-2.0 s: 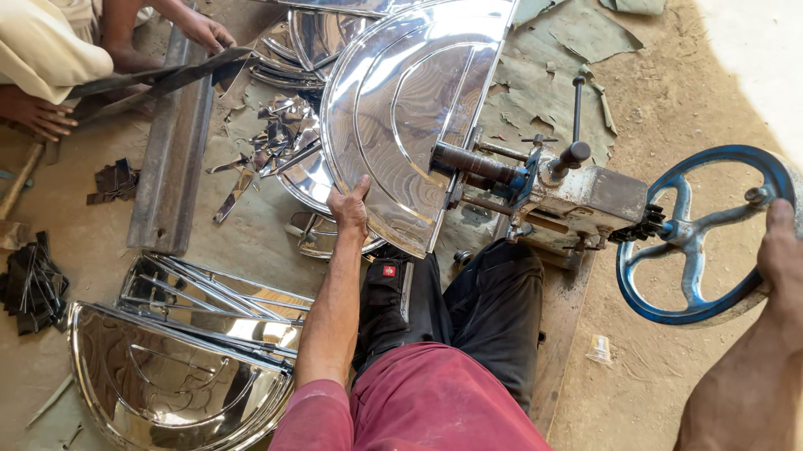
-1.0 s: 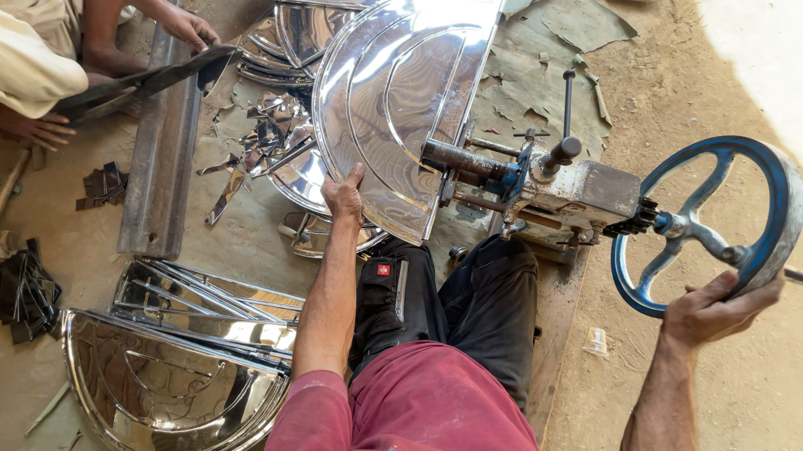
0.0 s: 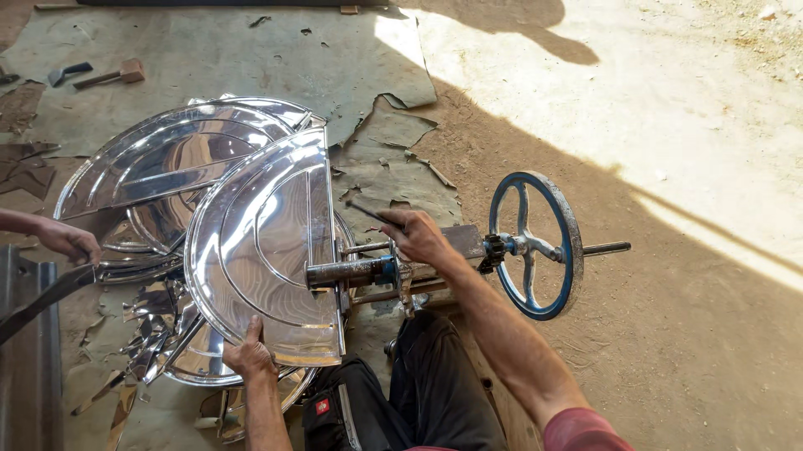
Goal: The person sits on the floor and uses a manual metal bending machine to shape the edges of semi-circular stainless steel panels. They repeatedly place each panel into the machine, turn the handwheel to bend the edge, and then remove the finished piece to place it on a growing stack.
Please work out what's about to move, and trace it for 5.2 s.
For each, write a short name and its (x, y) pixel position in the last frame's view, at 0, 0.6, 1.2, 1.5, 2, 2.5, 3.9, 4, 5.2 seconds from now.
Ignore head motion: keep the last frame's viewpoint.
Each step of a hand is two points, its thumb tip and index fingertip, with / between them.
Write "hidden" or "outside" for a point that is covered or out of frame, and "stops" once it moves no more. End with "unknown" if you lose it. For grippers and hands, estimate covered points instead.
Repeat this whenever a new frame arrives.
semi-circular steel panel: (267, 248) (273, 248) (264, 245) (215, 264) outside outside outside stops
semi-circular steel panel: (201, 357) (201, 357) (201, 357) (201, 357) (201, 357) (201, 357) (211, 305) (176, 323) (170, 300)
metal screw lever with knob: (374, 215) (407, 221) (387, 198) (376, 208) (371, 200) (376, 199) (372, 205) (368, 205) (375, 210)
left hand: (255, 315)/(239, 313) (260, 313)/(234, 312) (247, 303)/(224, 299) (198, 337)/(180, 332) outside outside (168, 341)/(184, 344) (93, 367)/(123, 369) outside
right hand: (381, 228)/(377, 216) (386, 205)/(402, 217) (381, 220)/(400, 192) (392, 224)/(386, 205) (402, 212)/(390, 204) (401, 213)/(390, 203) (398, 221)/(387, 204) (393, 218)/(382, 201) (300, 337)/(296, 332)

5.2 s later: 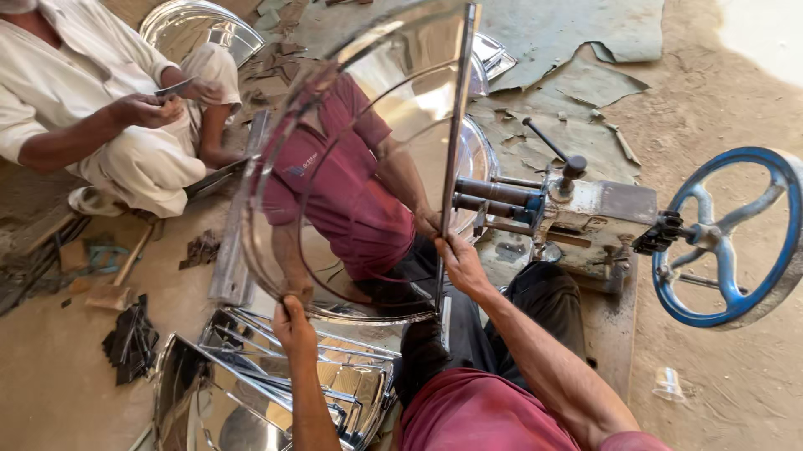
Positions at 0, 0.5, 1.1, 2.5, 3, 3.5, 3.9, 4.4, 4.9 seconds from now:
semi-circular steel panel: (358, 169) (340, 246) (375, 260) (327, 281) (382, 262) (388, 258) (387, 261) (381, 267) (401, 272)
metal screw lever with knob: (547, 142) (547, 142) (547, 142) (547, 142) (547, 142) (547, 142) (547, 142) (549, 142) (589, 183)
left hand: (283, 290)/(295, 291) (246, 306)/(264, 305) (239, 294)/(244, 288) (253, 339)/(259, 325) (332, 317)/(322, 302) (353, 331)/(325, 317) (350, 334)/(322, 317) (341, 343)/(314, 322) (352, 341)/(328, 317)
right hand: (436, 238)/(434, 235) (415, 277)/(412, 254) (453, 232)/(417, 234) (501, 278)/(448, 282) (431, 299)/(427, 295) (426, 304)/(425, 300) (442, 260)/(437, 258) (546, 160)/(565, 153) (603, 182)/(594, 202)

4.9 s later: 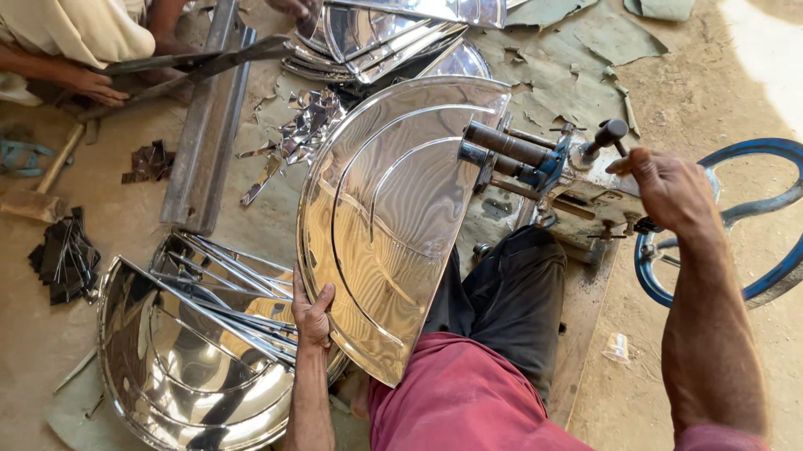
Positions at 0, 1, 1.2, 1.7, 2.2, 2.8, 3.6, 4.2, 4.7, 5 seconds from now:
semi-circular steel panel: (391, 219) (392, 219) (393, 220) (394, 219) (396, 219) (399, 222) (404, 203) (410, 182) (416, 164) (424, 147)
metal screw lever with knob: (624, 150) (636, 138) (612, 172) (642, 115) (578, 150) (654, 124) stops
left hand: (330, 286)/(303, 258) (331, 285)/(303, 257) (333, 287)/(306, 258) (333, 286)/(305, 258) (334, 286)/(306, 258) (338, 288)/(317, 261) (347, 269)/(336, 253) (358, 244)/(348, 236) (370, 228)/(362, 219) (379, 206)/(370, 202)
right hand: (640, 151)/(615, 171) (631, 141)/(642, 121) (604, 217)/(607, 179) (653, 88)/(662, 70) (547, 180)/(548, 174) (694, 112)/(691, 124) (771, 262)/(795, 258) outside (735, 294)/(766, 290) (783, 240)/outside

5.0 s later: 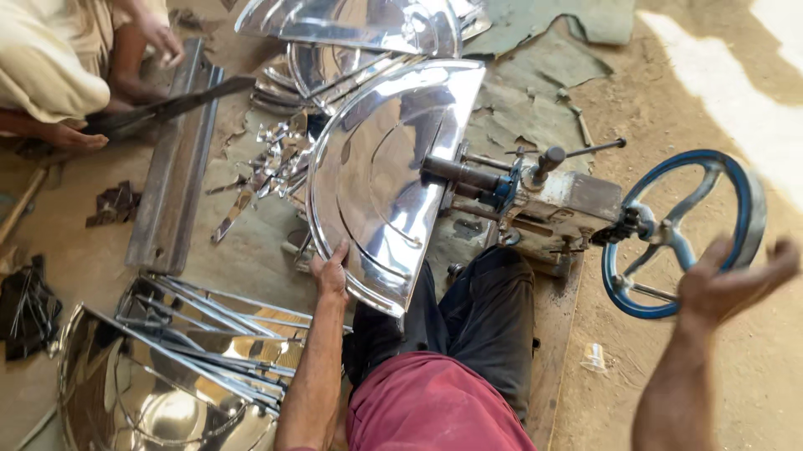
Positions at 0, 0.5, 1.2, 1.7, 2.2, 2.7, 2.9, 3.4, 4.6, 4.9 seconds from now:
semi-circular steel panel: (386, 178) (395, 162) (399, 147) (402, 139) (401, 134) (401, 134) (406, 136) (408, 135) (395, 119) (380, 99)
metal screw lever with knob: (592, 149) (592, 149) (592, 149) (592, 149) (592, 149) (592, 149) (595, 148) (534, 185) (582, 137) (544, 168)
left hand: (346, 238)/(337, 234) (355, 226)/(353, 225) (366, 206)/(361, 210) (371, 195)/(363, 193) (373, 188)/(364, 188) (375, 188)/(367, 191) (375, 188)/(369, 188) (377, 188)/(368, 190) (353, 161)/(346, 157) (344, 133)/(335, 129)
right hand: (720, 249)/(776, 244) (701, 284)/(711, 286) (742, 215)/(759, 215) (770, 242)/(720, 252) (680, 266)/(679, 279) (587, 183)/(636, 202) (576, 130)/(615, 150) (516, 184)/(509, 176) (554, 153)/(570, 161) (542, 185)/(529, 177)

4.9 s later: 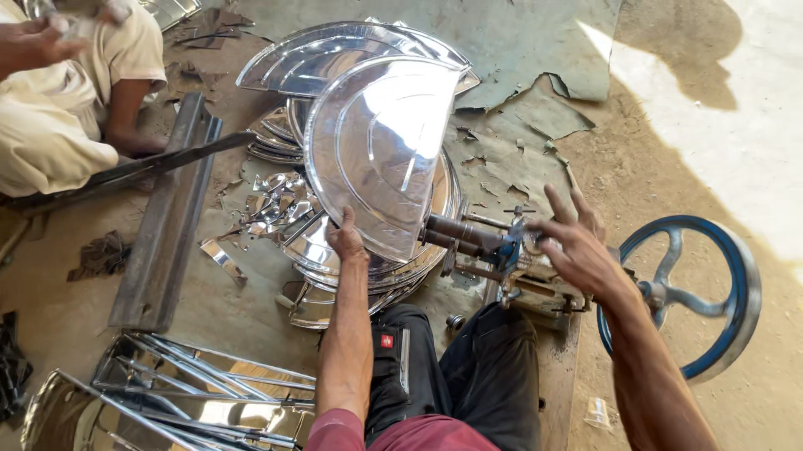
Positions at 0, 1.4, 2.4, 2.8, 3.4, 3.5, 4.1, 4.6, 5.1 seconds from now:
semi-circular steel panel: (376, 150) outside outside stops
semi-circular steel panel: (364, 244) (364, 244) (365, 195) (363, 188) outside outside outside outside outside
left hand: (347, 195)/(338, 190) outside (352, 257)/(348, 271) (346, 226)/(345, 228) (91, 437)/(112, 436) outside outside outside outside
right hand: (543, 249)/(530, 240) (516, 202)/(525, 201) (543, 220)/(551, 223) (539, 216)/(549, 219) (381, 257)/(387, 226) (300, 288)/(285, 293) outside (199, 437)/(183, 445) (252, 385)/(257, 381)

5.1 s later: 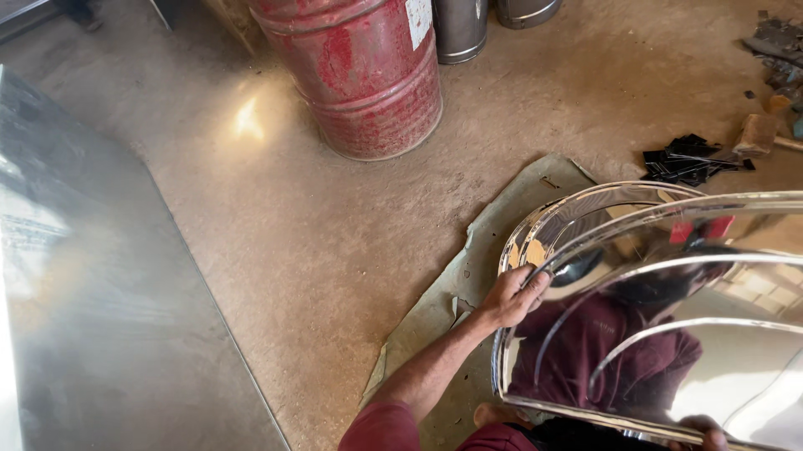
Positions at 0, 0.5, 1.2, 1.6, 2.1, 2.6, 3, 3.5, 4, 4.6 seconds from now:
semi-circular steel panel: (671, 319) (676, 332) (769, 434) outside outside outside outside outside stops
left hand: (543, 276)/(542, 293) (556, 286)/(559, 287) (673, 363)/(669, 324) (702, 432)/(713, 413) (734, 450)/(744, 428) outside/(766, 434) outside/(774, 444) outside/(769, 442) stops
right hand: (690, 400)/(687, 402) (664, 377)/(667, 383) outside outside outside outside outside outside outside outside

